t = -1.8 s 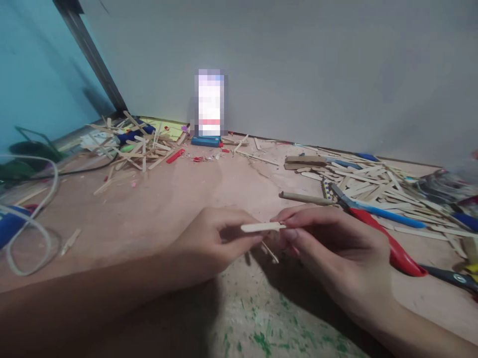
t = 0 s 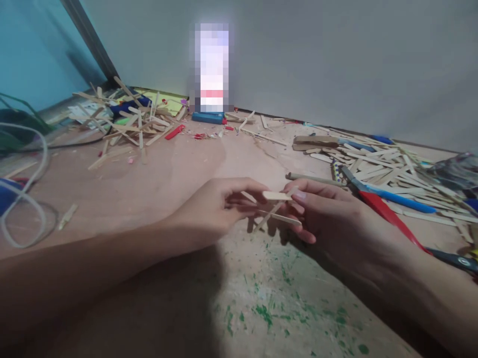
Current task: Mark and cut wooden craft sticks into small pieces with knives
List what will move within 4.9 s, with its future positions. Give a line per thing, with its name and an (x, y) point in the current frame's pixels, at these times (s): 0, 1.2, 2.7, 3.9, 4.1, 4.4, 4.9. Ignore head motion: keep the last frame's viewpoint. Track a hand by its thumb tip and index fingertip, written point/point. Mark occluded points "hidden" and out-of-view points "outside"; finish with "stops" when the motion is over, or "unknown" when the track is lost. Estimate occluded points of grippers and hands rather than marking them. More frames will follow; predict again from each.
notched wooden craft stick: (282, 197) (277, 201) (296, 186) (291, 230) (287, 236) (279, 242) (274, 250)
cross of interlocked craft sticks: (267, 215) (272, 221) (263, 219) (276, 249) (277, 250) (276, 253) (279, 251)
left hand: (261, 209)/(275, 203) (272, 225)/(268, 221) (269, 218)/(264, 207) (267, 230)/(270, 242) (265, 233)/(270, 247) (267, 236)/(276, 247) (268, 237)/(271, 242)
right hand: (286, 191)/(289, 201) (279, 197)/(286, 204) (302, 186)/(295, 177) (304, 199)/(297, 205) (298, 205)/(291, 215) (287, 213)/(279, 226) (282, 231)/(280, 236)

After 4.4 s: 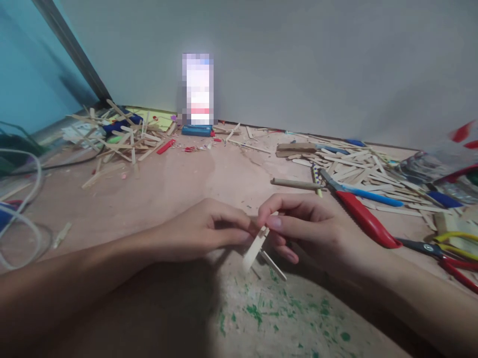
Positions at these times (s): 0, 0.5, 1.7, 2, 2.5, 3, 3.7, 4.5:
notched wooden craft stick: (258, 244) (258, 251) (260, 249) (265, 238) (270, 233) (269, 225) (259, 226) (256, 232)
cross of interlocked craft sticks: (261, 255) (264, 252) (256, 242) (256, 229) (258, 227) (255, 223) (254, 227) (252, 226)
left hand: (253, 240)/(262, 249) (254, 241)/(257, 245) (256, 233)/(251, 232) (258, 223)/(247, 222) (261, 227)/(250, 225) (235, 211)/(245, 217) (246, 229)/(257, 234) (249, 237)/(239, 264)
right hand: (263, 218)/(259, 230) (259, 233)/(263, 238) (251, 245)/(260, 243) (259, 231)/(252, 228) (247, 241)/(259, 237) (247, 236)/(259, 234) (262, 235)/(266, 242) (270, 258)/(257, 248)

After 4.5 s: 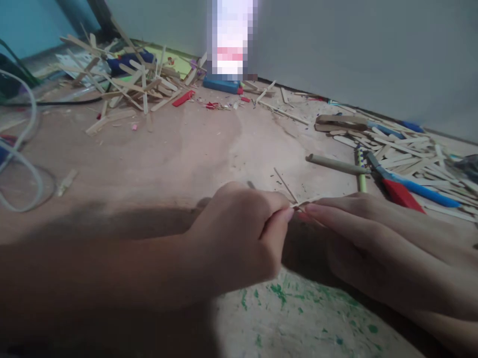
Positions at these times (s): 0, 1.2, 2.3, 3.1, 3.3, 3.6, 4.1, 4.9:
notched wooden craft stick: (296, 206) (297, 203) (305, 196) (312, 180) (312, 179) (313, 178) (289, 178) (287, 175)
cross of interlocked craft sticks: (292, 199) (294, 197) (308, 210) (300, 188) (297, 182) (294, 179) (290, 183) (284, 180)
left hand: (285, 211)/(268, 238) (284, 209)/(270, 231) (289, 190)/(279, 221) (283, 173)/(268, 207) (281, 167)/(264, 205) (285, 161)/(261, 201) (267, 176)/(274, 163) (293, 178)/(271, 177)
right hand: (313, 237)/(297, 224) (308, 202)/(304, 212) (307, 195)/(306, 208) (290, 212)/(299, 215) (307, 214)/(310, 223) (316, 203)/(320, 223) (313, 190)/(301, 201) (312, 186)/(291, 197)

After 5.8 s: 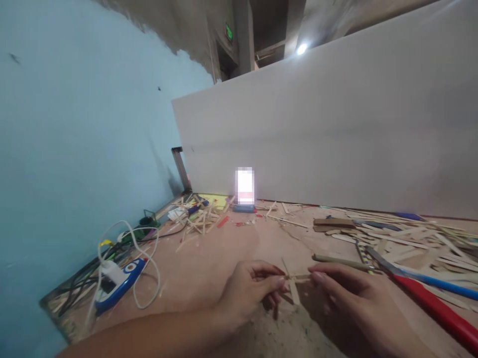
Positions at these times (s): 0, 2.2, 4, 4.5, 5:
plain wooden craft stick: hidden hidden hidden (299, 325) outside
right hand: (307, 270)/(305, 278) (290, 280)/(291, 281) (403, 230)/(400, 219) (377, 237)/(373, 227) (384, 231)/(385, 223)

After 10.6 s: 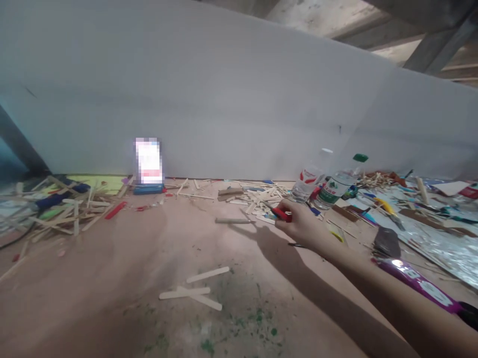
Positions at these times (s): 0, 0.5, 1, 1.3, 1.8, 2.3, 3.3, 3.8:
red utility knife: (279, 213) (229, 252) (229, 269) (229, 280) (231, 283) (232, 279) (231, 286) (231, 291)
yellow pencil with blue dots: (263, 220) (198, 251) (191, 302) (196, 301) (201, 304) (202, 306) (204, 308) (205, 309)
right hand: (265, 219)/(267, 211) (211, 270)/(222, 271) unknown

